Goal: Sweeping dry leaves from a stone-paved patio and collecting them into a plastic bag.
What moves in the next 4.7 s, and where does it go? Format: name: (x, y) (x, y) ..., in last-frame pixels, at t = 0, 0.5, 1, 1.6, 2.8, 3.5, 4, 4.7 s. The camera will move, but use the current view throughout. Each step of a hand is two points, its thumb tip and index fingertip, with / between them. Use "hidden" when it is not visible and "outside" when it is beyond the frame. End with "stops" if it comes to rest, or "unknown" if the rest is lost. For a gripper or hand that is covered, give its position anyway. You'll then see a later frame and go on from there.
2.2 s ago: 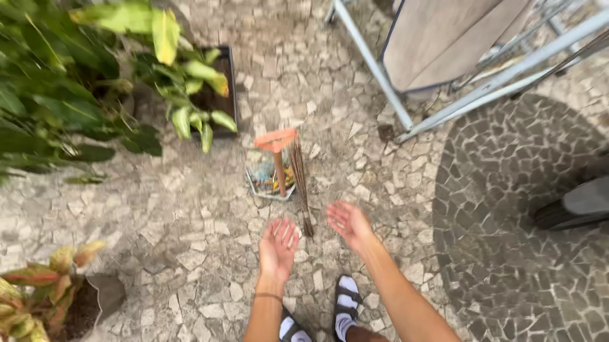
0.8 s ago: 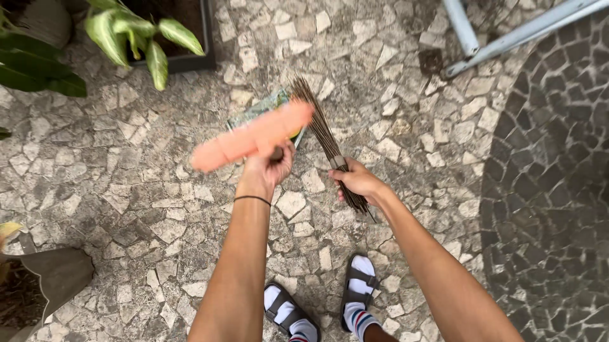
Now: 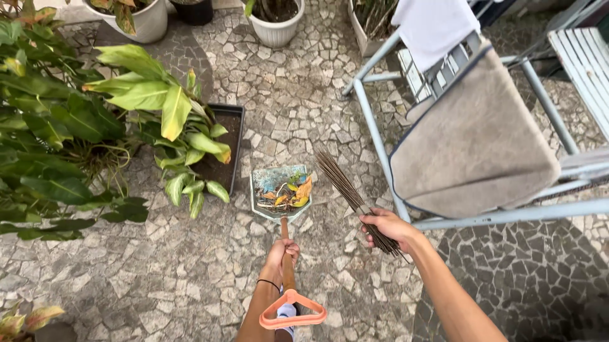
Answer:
stick broom: (354, 199) outside outside outside outside outside outside outside
long-handled dustpan: (282, 193) (287, 139) (277, 143) (277, 115) stops
left hand: (290, 239)/(289, 241) (289, 146)/(289, 147) (278, 137)/(281, 143) (223, 38)/(226, 43) (194, 7)/(205, 9) (187, 28)/(193, 33) (181, 31)/(189, 34) (167, 25)/(172, 29)
right hand: (359, 217)/(360, 214) (339, 106)/(346, 104) (303, 82)/(305, 85) (262, 27)/(263, 24) (219, 14)/(213, 18) (208, 31)/(206, 26) (251, 26)/(243, 24) (231, 27)/(223, 24)

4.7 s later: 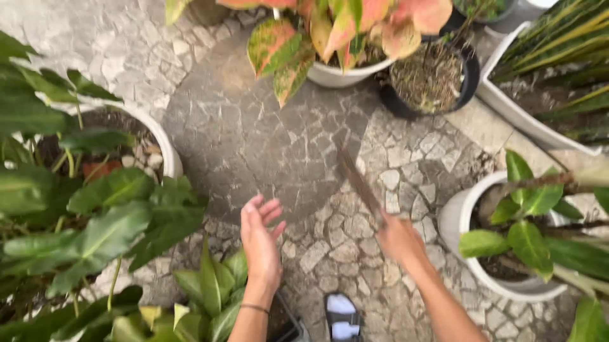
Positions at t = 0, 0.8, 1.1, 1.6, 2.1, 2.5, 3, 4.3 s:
stick broom: (362, 188) (380, 202) (367, 192) (337, 228) (306, 254) (336, 330) outside (357, 298)
left hand: (251, 202)/(266, 190) (246, 198)/(263, 190) (248, 210)/(265, 200) (226, 267)/(246, 250) outside/(252, 334) (241, 333)/(254, 318) (256, 326)/(263, 308) (291, 314)/(298, 295)
right hand: (382, 230)/(380, 205) (405, 250)/(407, 228) (389, 235)/(386, 217) (360, 278)/(356, 259) (333, 294)/(327, 273) outside outside outside/(380, 321)

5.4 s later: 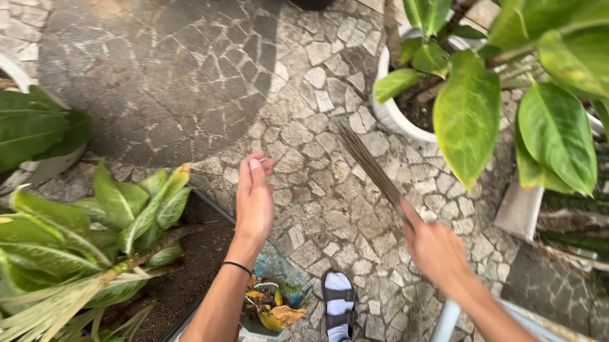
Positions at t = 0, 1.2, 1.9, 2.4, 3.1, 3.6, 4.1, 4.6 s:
stick broom: (375, 174) (481, 232) (424, 274) (438, 299) (419, 334) (443, 333) (462, 311) (445, 323)
left hand: (256, 161)/(270, 156) (363, 234)/(364, 229) (354, 265)/(352, 260) (326, 318)/(327, 307) (371, 325)/(370, 318) (423, 331)/(420, 324) (426, 322)/(427, 317) (407, 317)/(406, 309)
right hand: (409, 226)/(404, 196) (480, 263)/(474, 258) (417, 323)/(413, 306) (428, 331)/(424, 329) outside outside outside/(446, 331) outside/(430, 340)

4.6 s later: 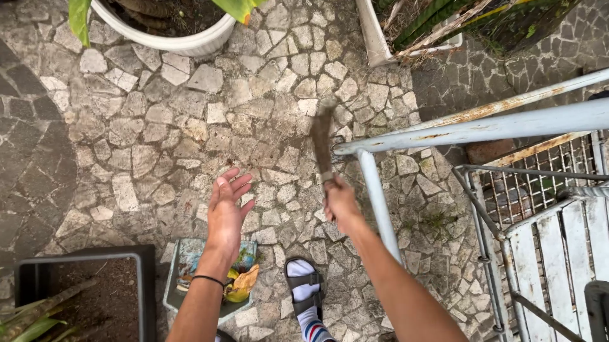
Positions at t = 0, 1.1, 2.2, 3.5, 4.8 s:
stick broom: (323, 152) (185, 176) (180, 278) outside (222, 302)
long-handled dustpan: (219, 280) (219, 280) (188, 292) (193, 291) (197, 292)
left hand: (222, 178)/(240, 171) (171, 341)/(190, 310) outside outside outside
right hand: (330, 185)/(327, 175) (232, 198)/(229, 183) (247, 283)/(227, 269) outside (263, 332)/(255, 315)

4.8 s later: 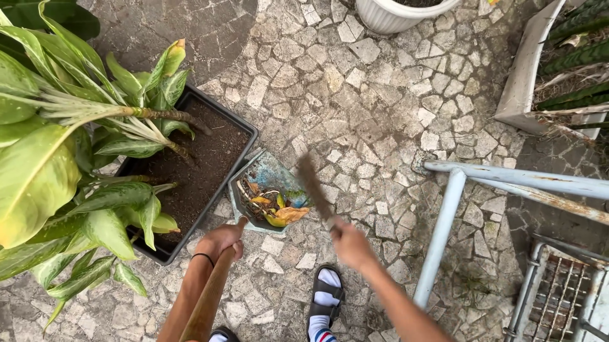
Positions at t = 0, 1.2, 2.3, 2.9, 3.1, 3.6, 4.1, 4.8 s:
stick broom: (316, 192) (410, 151) (291, 249) (274, 212) (267, 267) (277, 249) (323, 235) (262, 239)
long-handled dustpan: (268, 193) (276, 208) (262, 215) (242, 227) (240, 230) (241, 246) (232, 251) (222, 262)
left hand: (244, 218)/(238, 234) (245, 224)/(239, 257) (226, 268)/(233, 272) (206, 285)/(211, 288) (204, 289)/(207, 290) (191, 295)/(196, 300) (182, 304)/(187, 309) (187, 291)/(191, 319)
right hand: (335, 233)/(330, 220) (416, 193)/(423, 180) (326, 280)/(323, 263) (296, 250)/(296, 235) (306, 307)/(305, 285) (292, 299)/(292, 282) (328, 285)/(338, 264) (284, 288)/(283, 262)

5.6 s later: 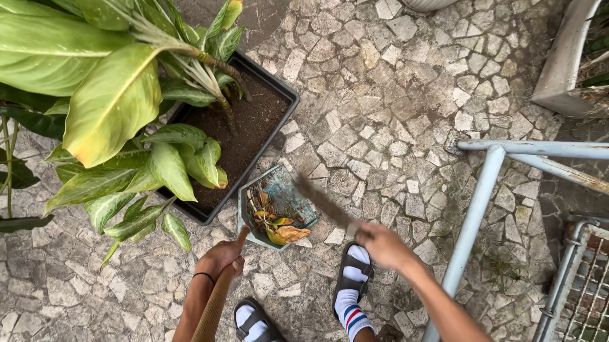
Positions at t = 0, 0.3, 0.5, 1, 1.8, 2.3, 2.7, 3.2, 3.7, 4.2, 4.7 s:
stick broom: (328, 207) (391, 213) (388, 215) (377, 255) (414, 174) stops
left hand: (246, 230)/(245, 257) (246, 234)/(245, 257) (248, 242)/(245, 254) (222, 233)/(251, 247) (319, 188)/(328, 187) (311, 194)/(323, 197) (298, 197)/(311, 199) (267, 208)/(279, 206) stops
right hand: (358, 233)/(354, 221) (413, 262)/(416, 244) (396, 262)/(404, 248) (383, 330)/(396, 306) (368, 191)/(376, 178) (370, 177)/(371, 176) (371, 177)/(372, 176) (322, 193)/(324, 183) (358, 168)/(359, 167) stops

